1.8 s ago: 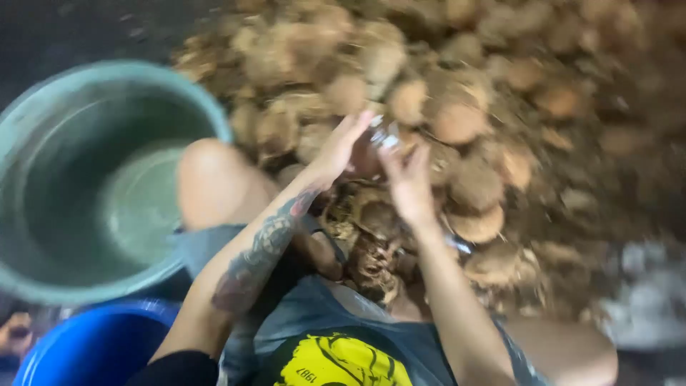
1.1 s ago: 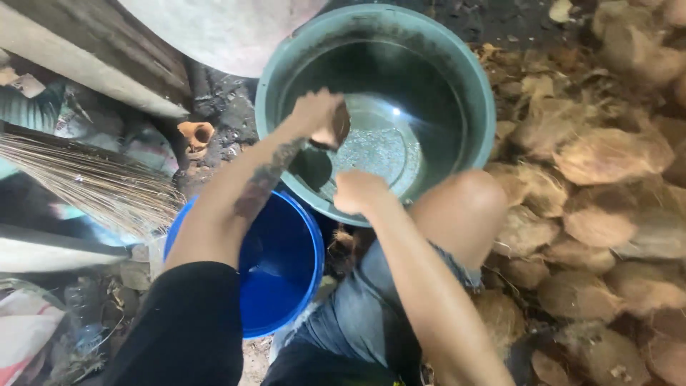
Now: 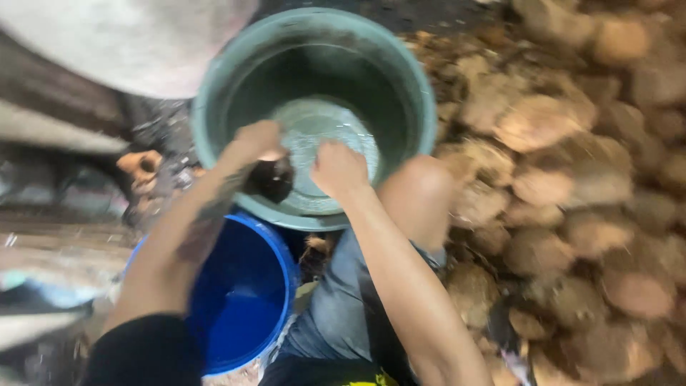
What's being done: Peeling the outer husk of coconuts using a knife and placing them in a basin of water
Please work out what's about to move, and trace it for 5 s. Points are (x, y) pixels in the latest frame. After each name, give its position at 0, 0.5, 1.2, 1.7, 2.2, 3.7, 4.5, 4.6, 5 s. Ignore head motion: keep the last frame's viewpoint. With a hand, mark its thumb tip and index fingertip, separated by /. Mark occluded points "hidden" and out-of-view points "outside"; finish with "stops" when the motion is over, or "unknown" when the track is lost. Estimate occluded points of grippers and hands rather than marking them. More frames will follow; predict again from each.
dark brown peeled coconut: (272, 178) (313, 172) (404, 159) stops
light brown coconut: (472, 292) (472, 292) (472, 205) (514, 276) (532, 354) (513, 339) (517, 345) (514, 337) (535, 347)
left hand: (288, 150)/(278, 141) (494, 114)/(483, 80) (525, 174)/(518, 156) (545, 312)/(600, 244) (574, 354)/(596, 323) (530, 380)/(566, 339) (554, 332)/(550, 324) (543, 325)/(541, 318) outside/(583, 356)
right hand: (318, 162)/(325, 163) (656, 205)/(633, 206) (481, 189)/(487, 195) (566, 281)/(560, 286) (598, 379)/(669, 362) (568, 347)/(563, 354) outside outside outside

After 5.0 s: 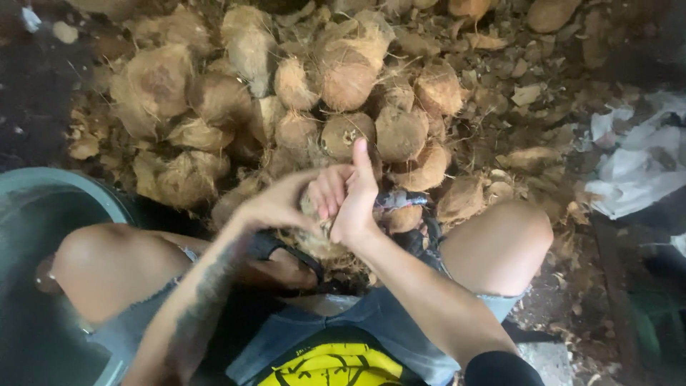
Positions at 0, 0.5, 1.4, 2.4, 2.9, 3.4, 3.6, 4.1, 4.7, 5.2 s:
light brown coconut: (320, 214) (328, 213) (319, 195) (309, 199) (318, 204) (313, 211) (308, 202) stops
curved knife: (394, 199) (394, 199) (394, 199) (367, 201) (381, 219) (372, 242) (366, 238) (362, 236) (353, 244) (354, 240)
left hand: (329, 241)/(344, 179) (305, 227)/(339, 169) (309, 174)/(306, 168) (307, 181)/(293, 183) (326, 206)/(311, 174) (309, 187)/(299, 186) (314, 188)/(305, 169) (304, 173)/(302, 183) (299, 175)/(301, 187) (296, 175)/(296, 186)
right hand: (375, 144)/(344, 199) (521, 123)/(475, 147) (398, 146)/(405, 153) (389, 218)/(390, 194) (417, 252)/(410, 229) (365, 285)/(371, 290) (357, 286)/(364, 293) (356, 280)/(357, 278) (355, 280)/(357, 288) (349, 276)/(355, 291)

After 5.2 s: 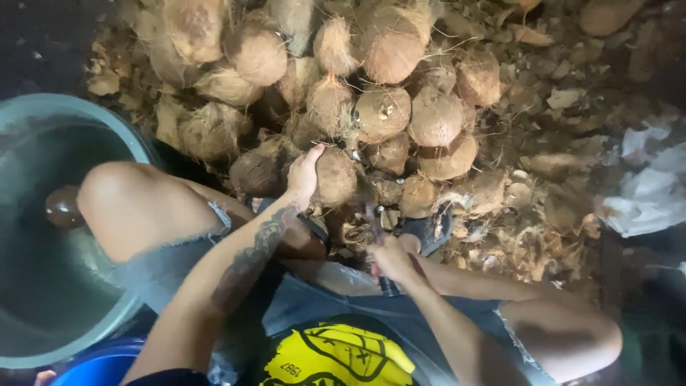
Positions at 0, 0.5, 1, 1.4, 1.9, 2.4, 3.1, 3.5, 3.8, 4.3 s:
curved knife: (372, 218) (367, 207) (437, 303) (363, 208) (384, 209) (348, 206) (367, 203) (360, 215) (395, 198) (358, 213)
left hand: (324, 143)/(320, 155) (326, 141)/(321, 156) (323, 142)/(319, 160) (323, 144)/(316, 158) (318, 149)/(314, 149) (309, 150)/(308, 160) (314, 153)/(311, 158) (324, 155)/(308, 155) stops
right hand: (362, 252)/(365, 267) (364, 259)/(370, 236) (365, 252)/(364, 247) (362, 256)/(369, 260) (371, 254)/(371, 259) (363, 244)/(363, 238) (362, 246)/(367, 254) (361, 254)/(362, 255) (376, 231)/(380, 231) (361, 250)/(367, 258)

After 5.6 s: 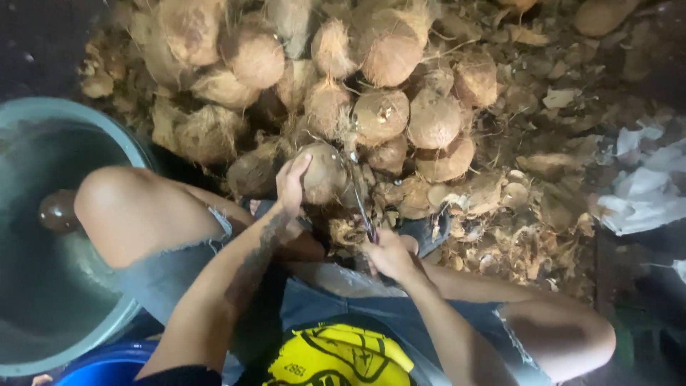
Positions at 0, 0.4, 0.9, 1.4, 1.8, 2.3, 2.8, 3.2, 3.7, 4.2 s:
light brown coconut: (320, 173) (325, 188) (318, 185) (316, 184) (316, 183) (325, 174) (313, 172) (311, 175) (310, 162) (303, 151)
curved knife: (362, 206) (376, 212) (373, 207) (340, 213) (342, 220) (384, 200) (423, 302) (363, 206) (372, 198) (351, 190)
left hand: (314, 157)/(311, 161) (337, 170)/(320, 159) (310, 157)/(301, 170) (305, 157)/(300, 170) (317, 165)/(304, 160) (315, 153)/(317, 153) (302, 150)/(300, 160) (299, 154)/(303, 159) (284, 147)/(301, 145) (272, 128)/(307, 123)
right hand: (366, 249)/(369, 256) (369, 251)/(368, 259) (368, 251)/(369, 258) (355, 254)/(356, 247) (344, 252)/(345, 253) (358, 236)/(366, 238) (362, 258)/(363, 253) (351, 242)/(356, 243) (362, 240)/(356, 234) (371, 236)/(367, 225)

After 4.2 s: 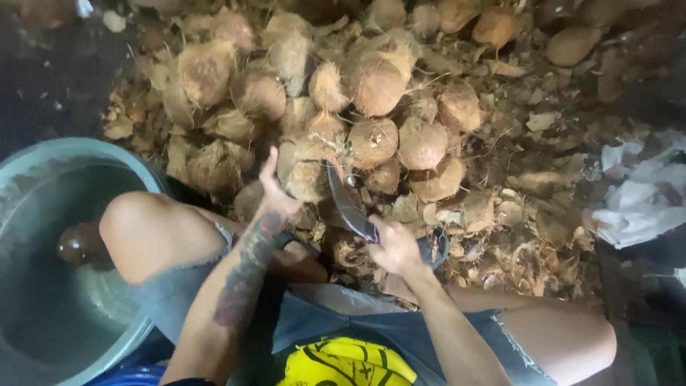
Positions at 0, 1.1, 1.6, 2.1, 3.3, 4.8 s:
light brown coconut: (304, 170) (320, 197) (320, 197) (320, 197) (317, 197) (315, 204)
curved knife: (349, 207) (354, 210) (383, 229) (369, 229) (443, 320) (350, 228)
left hand: (276, 150)/(308, 146) (313, 177)/(308, 183) (303, 171)/(302, 185) (310, 172)/(307, 180) (311, 168)/(308, 182) (308, 180)/(306, 183)
right hand: (370, 250)/(366, 240) (357, 258)/(363, 256) (376, 261)/(376, 262) (370, 269)/(375, 273) (368, 263)/(368, 268) (353, 264)/(356, 268)

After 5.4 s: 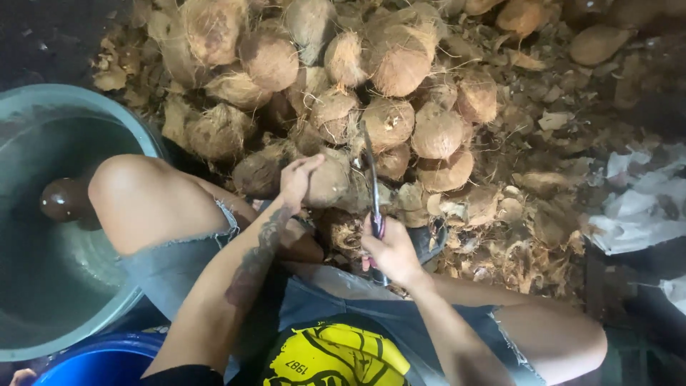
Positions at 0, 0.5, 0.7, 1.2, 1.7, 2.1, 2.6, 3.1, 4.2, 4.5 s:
light brown coconut: (325, 178) (316, 184) (313, 182) (315, 158) (319, 161) (330, 167) (338, 172) (379, 182) outside (49, 228)
curved knife: (374, 193) (358, 214) (357, 209) (369, 193) (367, 188) (369, 180) (369, 180) hidden hidden hidden
left hand: (321, 157)/(314, 161) (311, 156)/(302, 166) (319, 157)/(306, 162) (312, 140)/(310, 134) (309, 146)/(313, 129) (329, 154)/(329, 137) (335, 161)/(337, 139) (352, 179)/(374, 169) outside (75, 220)/(34, 209)
right hand: (365, 242)/(364, 247) (359, 241)/(364, 249) (355, 244)/(358, 249) (366, 236)/(369, 233) (385, 219)/(390, 199) (381, 196)/(385, 178) (381, 192)/(381, 182) (421, 161)/(383, 157) outside/(0, 173) (124, 201)/(130, 191)

